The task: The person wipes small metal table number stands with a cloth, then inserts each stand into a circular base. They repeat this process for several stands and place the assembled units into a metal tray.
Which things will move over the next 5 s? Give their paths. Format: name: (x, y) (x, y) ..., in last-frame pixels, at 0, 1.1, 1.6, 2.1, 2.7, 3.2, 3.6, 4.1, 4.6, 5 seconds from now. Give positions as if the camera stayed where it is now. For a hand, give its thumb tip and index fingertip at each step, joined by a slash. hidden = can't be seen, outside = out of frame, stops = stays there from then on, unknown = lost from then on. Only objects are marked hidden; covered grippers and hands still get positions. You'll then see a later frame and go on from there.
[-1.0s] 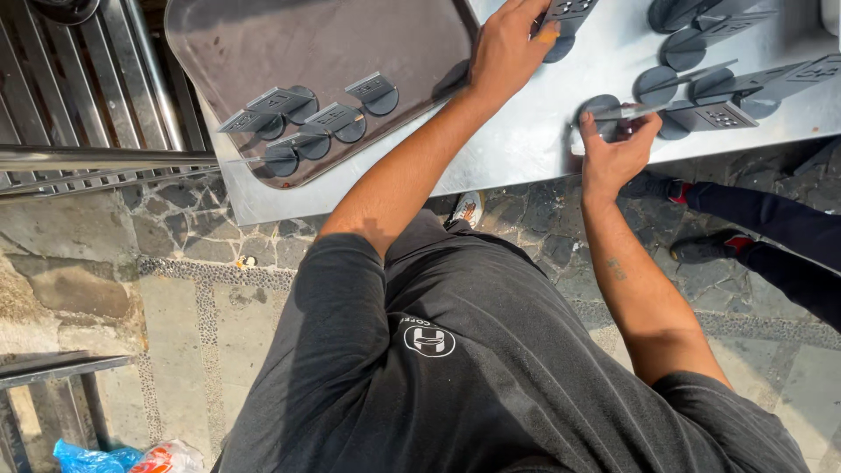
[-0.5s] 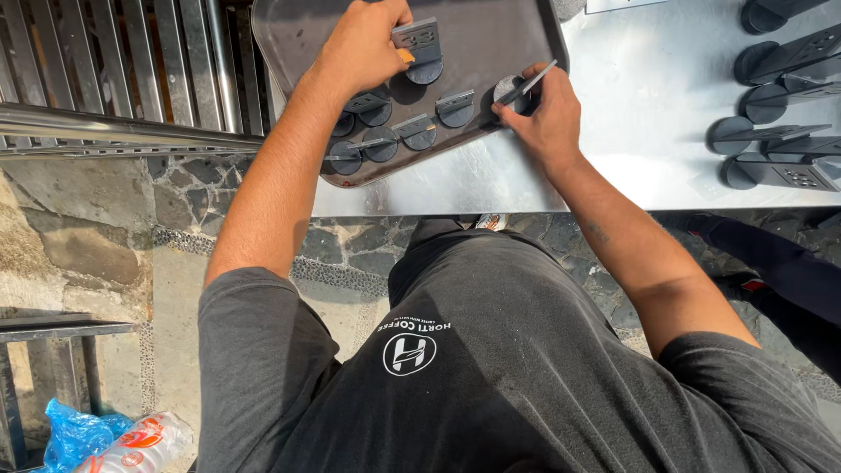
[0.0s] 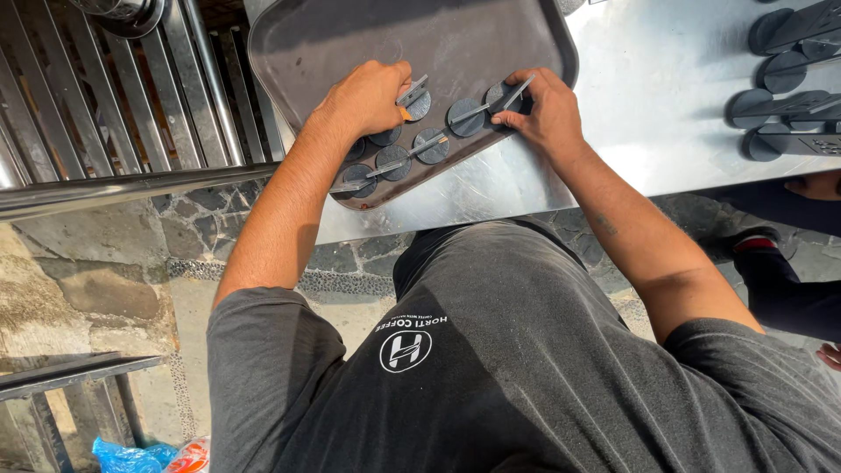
grey number stand with round base: (760, 108) (760, 108) (751, 114) (490, 22) (450, 62) (442, 80) stops
grey number stand with round base: (782, 142) (785, 159) (744, 173) (565, 72) (546, 69) stops
metal number plate 37: hidden hidden hidden hidden (672, 147) (643, 121) (642, 85) (653, 91) (687, 122) (623, 150)
left hand: (398, 118)/(397, 92) (738, 165)/(769, 113) (759, 118)/(750, 106) (486, 17)/outside (437, 87)/(434, 62) (432, 84)/(438, 18) (575, 209)/(581, 163) (619, 122)/(647, 81) (659, 147)/(677, 106) (610, 177)/(605, 152)
right hand: (491, 125)/(513, 83) (771, 138)/(837, 159) (717, 161)/(779, 164) (547, 103)/(583, 52) (534, 100)/(559, 36) (623, 136)/(650, 113) (628, 118)/(671, 84) (630, 122)/(670, 79) (732, 84)/(720, 87) (693, 48)/(671, 40)

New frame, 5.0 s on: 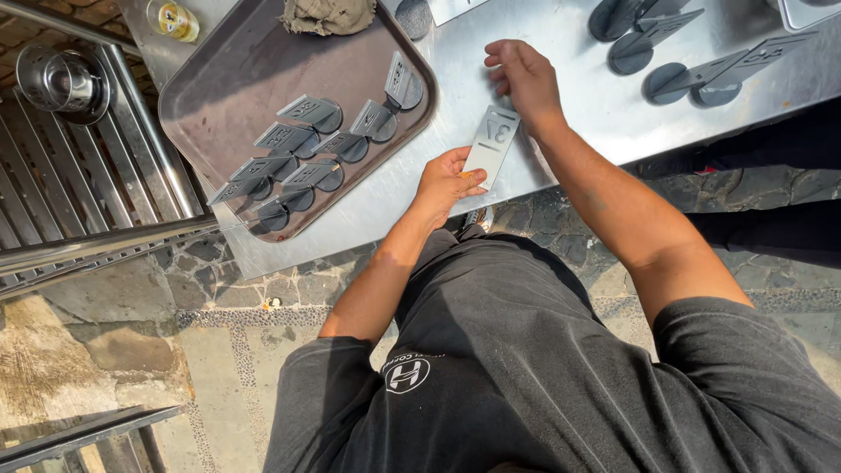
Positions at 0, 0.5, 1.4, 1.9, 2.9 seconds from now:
metal number plate 37: (491, 147) (451, 178) (529, 80) (504, 112) (502, 112)
dark round base: (413, 17) (447, 59) (497, 122) stops
left hand: (485, 174)/(483, 151) (452, 203)/(449, 178) (489, 127)/(478, 83) (503, 148)/(492, 97) (503, 147)/(492, 97)

